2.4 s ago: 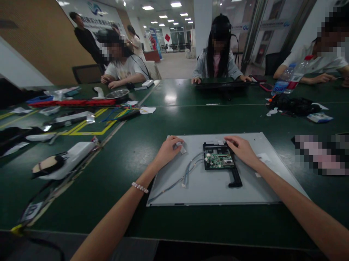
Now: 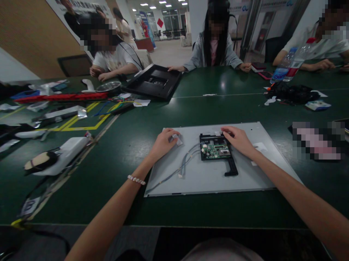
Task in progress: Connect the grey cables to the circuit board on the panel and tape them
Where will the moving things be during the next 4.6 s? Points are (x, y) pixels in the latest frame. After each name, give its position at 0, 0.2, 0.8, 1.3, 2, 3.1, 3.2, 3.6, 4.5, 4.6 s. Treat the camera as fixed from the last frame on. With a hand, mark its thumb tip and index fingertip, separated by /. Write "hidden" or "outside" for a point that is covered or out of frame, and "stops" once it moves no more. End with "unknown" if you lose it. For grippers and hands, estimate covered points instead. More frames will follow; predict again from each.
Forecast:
grey flat display panel: (218, 159) (218, 159) (218, 159) (218, 159) (218, 159) (218, 159) (218, 159) (218, 159) (210, 157) (208, 157)
green circuit board in black bracket: (215, 149) (215, 149) (215, 149) (215, 149) (215, 149) (215, 149) (215, 149) (215, 149) (207, 149) (205, 150)
grey cable bundle: (182, 165) (182, 165) (182, 165) (182, 165) (179, 166) (182, 167) (182, 167) (182, 167) (173, 166) (172, 168)
white tape strip: (178, 140) (178, 140) (189, 153) (189, 153) (190, 154) (192, 156) (192, 157) (192, 157) (183, 156) (182, 158)
white tape strip: (217, 133) (217, 133) (217, 133) (217, 133) (217, 133) (217, 133) (217, 133) (217, 133) (210, 134) (208, 134)
left hand: (176, 138)/(180, 135) (174, 136)/(177, 134) (187, 147)/(190, 147) (188, 150)/(192, 149) (187, 150)/(193, 146) (186, 150)/(191, 151) (188, 151)/(191, 151) (193, 158)/(192, 151) (176, 136)/(178, 130) (181, 139)/(183, 132)
right hand: (225, 133)/(220, 130) (227, 131)/(221, 125) (200, 163)/(192, 159) (198, 162)/(195, 163) (197, 166)/(191, 165) (197, 172)/(195, 174) (197, 172)/(196, 175) (216, 161)/(208, 157) (244, 161)/(238, 144) (241, 162)/(234, 146)

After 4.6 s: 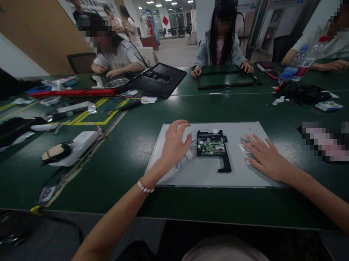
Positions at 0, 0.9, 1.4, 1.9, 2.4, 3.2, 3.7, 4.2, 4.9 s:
grey flat display panel: (214, 154) (173, 144) (163, 142) (164, 142) (164, 141) stops
green circuit board in black bracket: (211, 146) (167, 138) (158, 136) (159, 134) (154, 126) stops
grey cable bundle: (179, 163) (137, 149) (127, 146) (127, 145) (124, 137) stops
white tape strip: (189, 154) (146, 142) (137, 138) (136, 137) (132, 130) (131, 129) (131, 129) (130, 114) hidden
white tape strip: (215, 131) (176, 126) (167, 123) (168, 122) (162, 114) (166, 112) (163, 112) stops
left hand: (189, 135)/(192, 128) (195, 143)/(198, 136) (184, 137)/(184, 128) (171, 132)/(164, 129) (165, 123)/(158, 122) (163, 120)/(157, 109) (133, 132)/(129, 128) (126, 113)/(125, 112) (146, 112)/(148, 106)
right hand: (248, 159)/(241, 143) (195, 152)/(191, 141) (185, 147)/(183, 138) (183, 147)/(180, 137) stops

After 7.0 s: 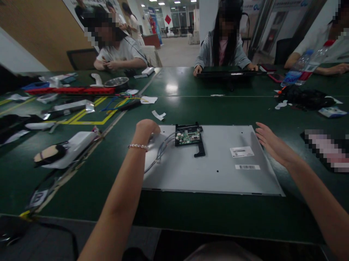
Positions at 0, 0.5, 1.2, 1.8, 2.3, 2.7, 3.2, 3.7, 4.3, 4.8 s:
grey flat display panel: (203, 157) (218, 159) (231, 163) stops
green circuit board in black bracket: (189, 137) (201, 137) (206, 137) (216, 142) (221, 148) (225, 152) stops
grey cable bundle: (161, 150) (176, 150) (181, 153) (188, 158) (191, 163) (193, 169) stops
white tape strip: (156, 115) (156, 115) (156, 115) (156, 115) (156, 115) (157, 113) (157, 112) (156, 111) (176, 122) (201, 135)
right hand: (260, 130)/(256, 124) (250, 143)/(253, 132) (252, 142)/(253, 132) (252, 142)/(252, 133) (253, 143)/(252, 134) (253, 144)/(253, 135) (253, 144)/(253, 135) (255, 145)/(254, 135) (258, 148)/(254, 137) (260, 147)/(255, 135)

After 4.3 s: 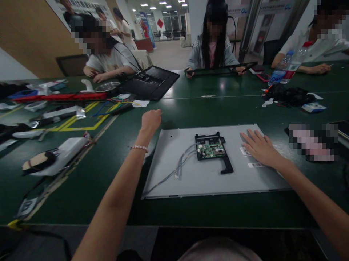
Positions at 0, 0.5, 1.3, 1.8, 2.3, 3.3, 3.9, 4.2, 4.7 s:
white tape strip: (165, 124) (188, 136) (182, 139) (184, 137) (185, 135) (185, 135) (185, 135) (185, 135) (184, 144)
white tape strip: hidden hidden (190, 136) (213, 128) (213, 135) stops
left hand: (159, 115)/(159, 116) (184, 137)/(186, 137) (186, 140)/(190, 136) (199, 152)/(198, 139) (203, 165)/(202, 139) (202, 167)/(202, 140) (199, 159)/(199, 137) (189, 146)/(189, 132) (190, 152)/(191, 140)
right hand: (246, 145)/(242, 135) (247, 144)/(243, 133) (196, 136)/(191, 135) (215, 128)/(212, 129) (216, 135)/(214, 137) (216, 136)/(213, 138) (215, 135)/(213, 137) (215, 133)/(214, 136) (211, 135)/(209, 138)

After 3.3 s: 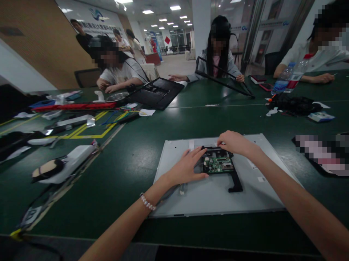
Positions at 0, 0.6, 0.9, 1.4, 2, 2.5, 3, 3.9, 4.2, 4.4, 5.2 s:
white tape strip: (191, 144) (191, 144) (191, 144) (190, 154) (188, 150) (187, 146) (186, 149) (183, 155) (183, 152) (171, 152) (184, 172)
left hand: (208, 177)/(207, 150) (205, 169)/(204, 146) (194, 155)/(194, 141) (195, 162)/(196, 149) (192, 163)/(196, 151) (186, 157)/(194, 151) (190, 158)/(191, 157) (185, 154)/(186, 152) (181, 150)/(183, 149) (180, 148)/(182, 148) (189, 170)/(191, 168)
right hand: (221, 145)/(218, 147) (221, 144)/(219, 146) (221, 142)/(219, 145) (216, 144)/(215, 147) (195, 162)/(189, 160) (192, 164)/(185, 159) (194, 158)/(190, 158) (198, 152)/(193, 153) (199, 149)/(194, 150) (200, 162)/(195, 163) (196, 182)/(194, 183)

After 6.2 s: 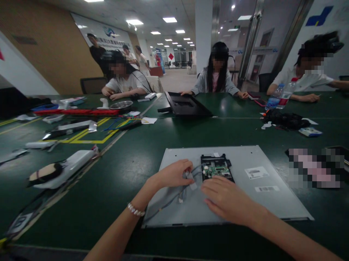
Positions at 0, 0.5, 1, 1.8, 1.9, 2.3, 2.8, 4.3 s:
grey flat display panel: (218, 183) (218, 183) (218, 183) (209, 180) (205, 179) (188, 175) (172, 168) (164, 163)
green circuit board in black bracket: (216, 170) (216, 170) (216, 170) (203, 171) (199, 170) (186, 167) (166, 160) (158, 153)
grey cable bundle: (182, 190) (182, 190) (182, 190) (172, 187) (168, 188) (148, 184) (136, 173) (125, 165)
white tape strip: (191, 181) (192, 181) (193, 179) (182, 176) (179, 175) (166, 172) (148, 168) (137, 161)
white tape strip: (216, 154) (216, 154) (216, 154) (207, 154) (204, 153) (192, 151) (177, 148) (166, 142)
left hand: (192, 182)/(191, 174) (194, 182)/(191, 175) (197, 179)/(193, 172) (190, 161)/(184, 163) (190, 161)/(183, 163) (194, 165)/(188, 167) (193, 166)/(189, 168) (169, 151)/(165, 149)
right hand: (207, 199)/(201, 192) (256, 174)/(252, 160) (259, 175)/(256, 160) (242, 180)/(238, 164) (237, 179)/(234, 164) (217, 176)/(216, 161) (195, 171)/(196, 159) (180, 166)/(183, 154)

